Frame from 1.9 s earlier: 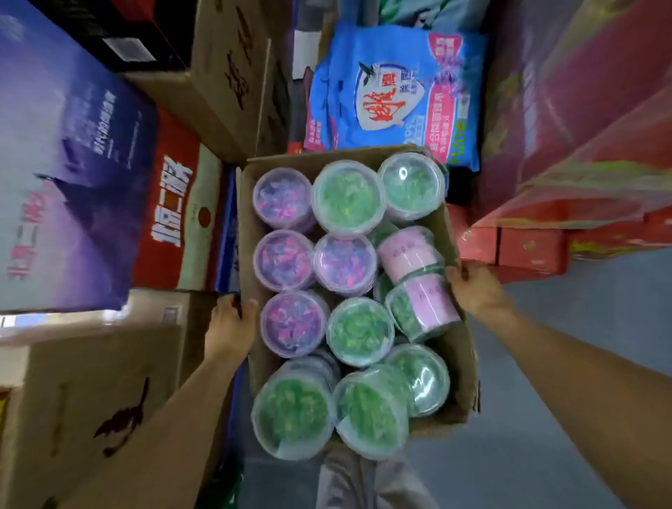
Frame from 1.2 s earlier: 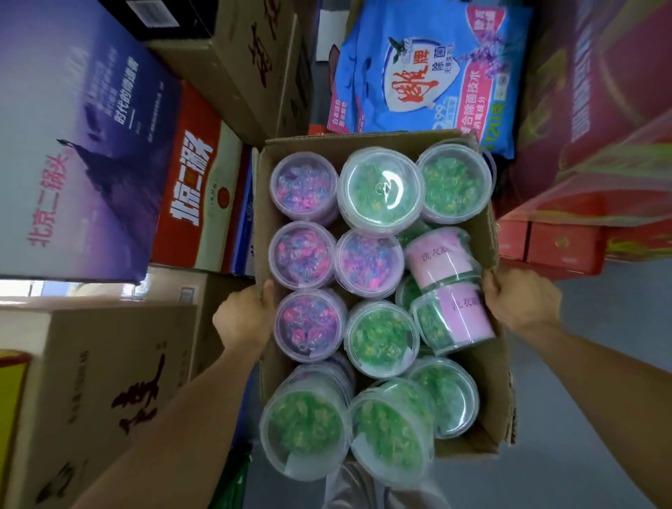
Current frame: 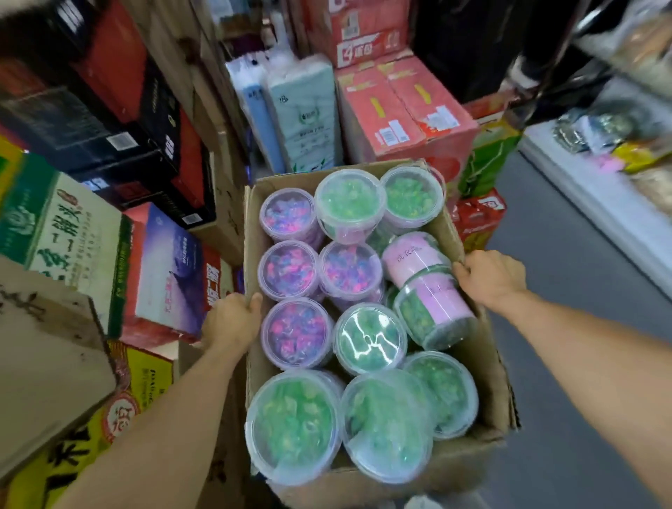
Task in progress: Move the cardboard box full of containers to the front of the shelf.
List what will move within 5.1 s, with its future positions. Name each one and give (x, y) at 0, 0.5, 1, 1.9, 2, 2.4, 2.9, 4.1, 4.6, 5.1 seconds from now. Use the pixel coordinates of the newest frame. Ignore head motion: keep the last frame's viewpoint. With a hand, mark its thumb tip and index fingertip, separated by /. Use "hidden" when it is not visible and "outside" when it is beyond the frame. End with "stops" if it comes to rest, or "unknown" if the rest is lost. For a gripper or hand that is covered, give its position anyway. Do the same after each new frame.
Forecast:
open cardboard box: (368, 325) (510, 415) outside hidden hidden hidden hidden hidden hidden hidden
clear tub of green pods: (295, 425) (362, 461) outside hidden hidden hidden hidden hidden hidden hidden
clear tub of green pods: (387, 425) outside outside hidden hidden hidden hidden hidden hidden hidden
clear tub of green pods: (442, 394) outside outside hidden hidden hidden hidden hidden hidden hidden
clear tub of green pods: (370, 339) (490, 418) outside hidden hidden hidden hidden hidden hidden hidden
clear tub of green pods: (351, 204) (618, 280) outside hidden hidden hidden hidden hidden hidden hidden
clear tub of green pods: (412, 196) outside hidden hidden hidden hidden hidden hidden hidden hidden
clear tub of green pods: (435, 311) (645, 478) outside hidden hidden hidden hidden hidden hidden hidden
clear tub of green pods: (416, 259) (662, 398) outside hidden hidden hidden hidden hidden hidden hidden
left hand: (256, 292)/(247, 311) (385, 296)/(363, 304) outside unknown
right hand: (459, 258)/(469, 272) outside outside unknown

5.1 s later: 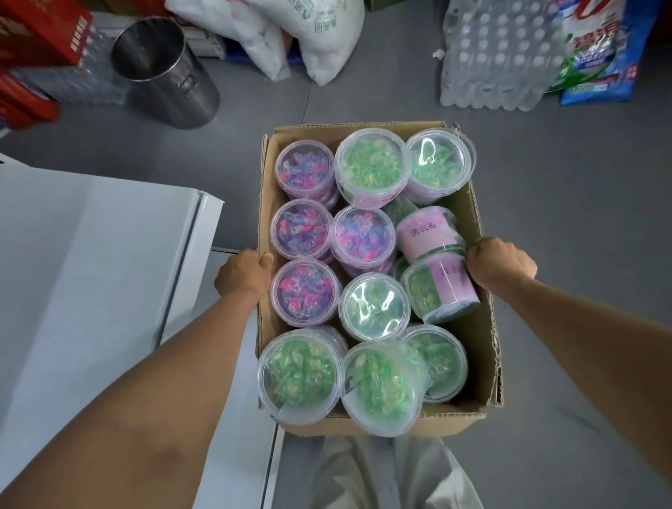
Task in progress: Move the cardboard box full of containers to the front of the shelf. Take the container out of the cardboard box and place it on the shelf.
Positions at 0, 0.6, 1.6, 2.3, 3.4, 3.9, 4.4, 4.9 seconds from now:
open cardboard box: (376, 278) (382, 308) stops
clear tub of green pods: (301, 376) (302, 375) (251, 478) hidden hidden hidden hidden hidden
clear tub of green pods: (384, 386) (381, 387) (417, 419) hidden hidden hidden hidden hidden
clear tub of green pods: (441, 288) (451, 298) stops
left hand: (266, 251)/(256, 268) (270, 348)/(270, 360) outside/(214, 501) unknown
right hand: (482, 246)/(482, 256) (374, 360)/(395, 334) (451, 393)/(453, 382) unknown

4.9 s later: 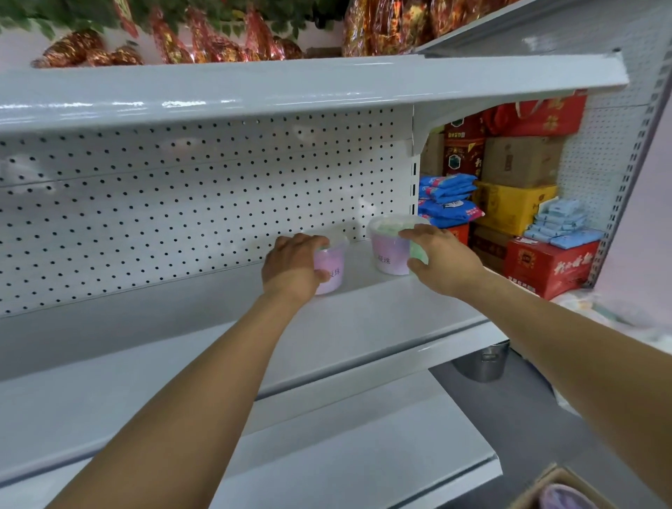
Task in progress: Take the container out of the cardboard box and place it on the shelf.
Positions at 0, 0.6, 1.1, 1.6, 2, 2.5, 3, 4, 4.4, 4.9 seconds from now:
clear tub of green pods: outside outside outside outside outside outside outside outside (98, 411) (86, 348)
clear tub of green pods: outside outside outside outside outside outside outside (394, 355) (274, 320) (257, 298)
left hand: (322, 269)/(324, 239) (419, 327)/(394, 283) outside outside outside outside outside outside/(200, 498) (44, 364)/(73, 383) (59, 313)/(82, 336)
right hand: (412, 259)/(403, 229) (511, 319)/(492, 285) outside outside outside outside outside (471, 361)/(455, 372) (292, 303)/(305, 312) (233, 293)/(239, 297)

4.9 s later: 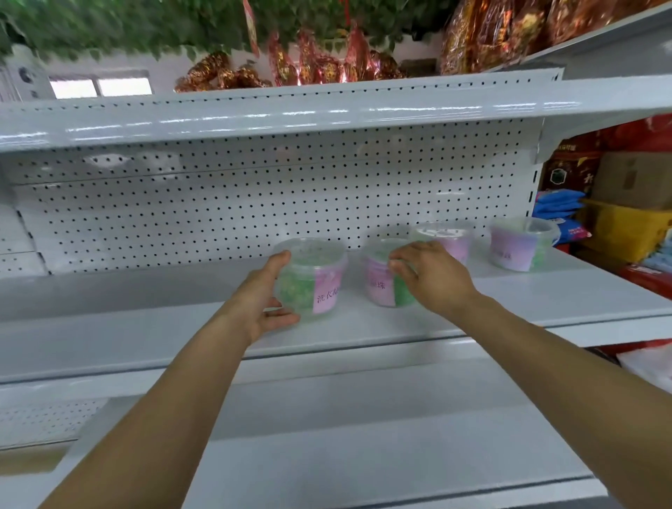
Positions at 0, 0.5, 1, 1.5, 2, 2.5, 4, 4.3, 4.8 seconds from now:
clear tub of green pods: (311, 277) (308, 277) (314, 272) (321, 261) (315, 261) stops
clear tub of green pods: (391, 273) (381, 259) stops
left hand: (290, 253)/(288, 275) (290, 251)/(287, 270) (313, 279)/(312, 251) (335, 266)/(321, 232) (581, 422)/(563, 376) outside outside outside outside
right hand: (395, 259)/(393, 265) (392, 246)/(386, 255) (391, 257)/(383, 238) (398, 262)/(394, 226) (643, 415)/(620, 378) outside outside outside outside

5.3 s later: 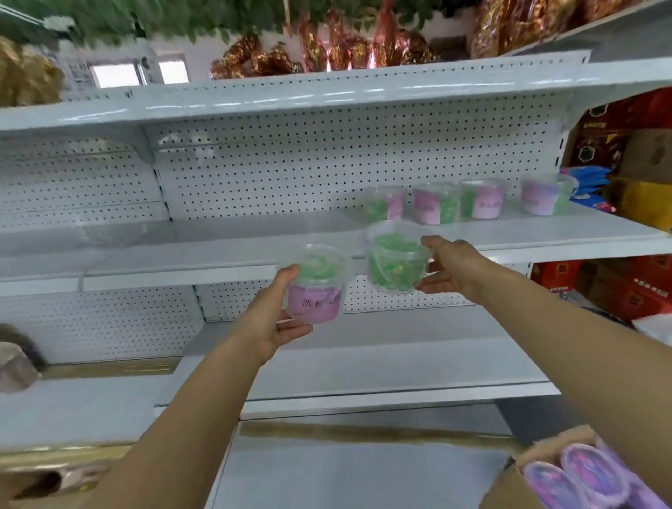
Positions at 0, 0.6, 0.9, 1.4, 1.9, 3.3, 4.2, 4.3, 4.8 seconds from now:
clear tub of green pods: (316, 283) (288, 232) (281, 217) (274, 213) (271, 216) (298, 214) stops
clear tub of green pods: (398, 256) (354, 229) (340, 219) (331, 211) (327, 209) (335, 210) stops
left hand: (299, 267)/(298, 287) (272, 217)/(269, 236) (266, 203)/(265, 221) (263, 198)/(260, 216) (274, 213)/(265, 191) (528, 327)/(519, 297) outside outside outside
right hand: (419, 240)/(423, 255) (354, 210)/(361, 204) (336, 209)/(339, 203) (325, 201)/(328, 198) (331, 205)/(326, 189) (629, 341)/(619, 311) outside outside outside

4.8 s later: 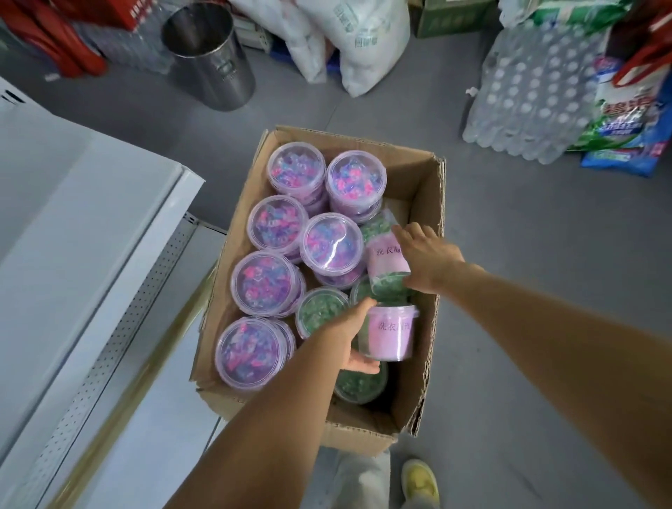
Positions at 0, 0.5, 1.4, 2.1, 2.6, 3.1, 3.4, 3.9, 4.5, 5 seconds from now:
clear tub of green pods: (386, 332) (358, 339) outside hidden hidden hidden hidden hidden hidden hidden
left hand: (382, 302)/(366, 332) (349, 327)/(337, 334) outside unknown
right hand: (407, 279)/(397, 228) (403, 304)/(413, 238) unknown

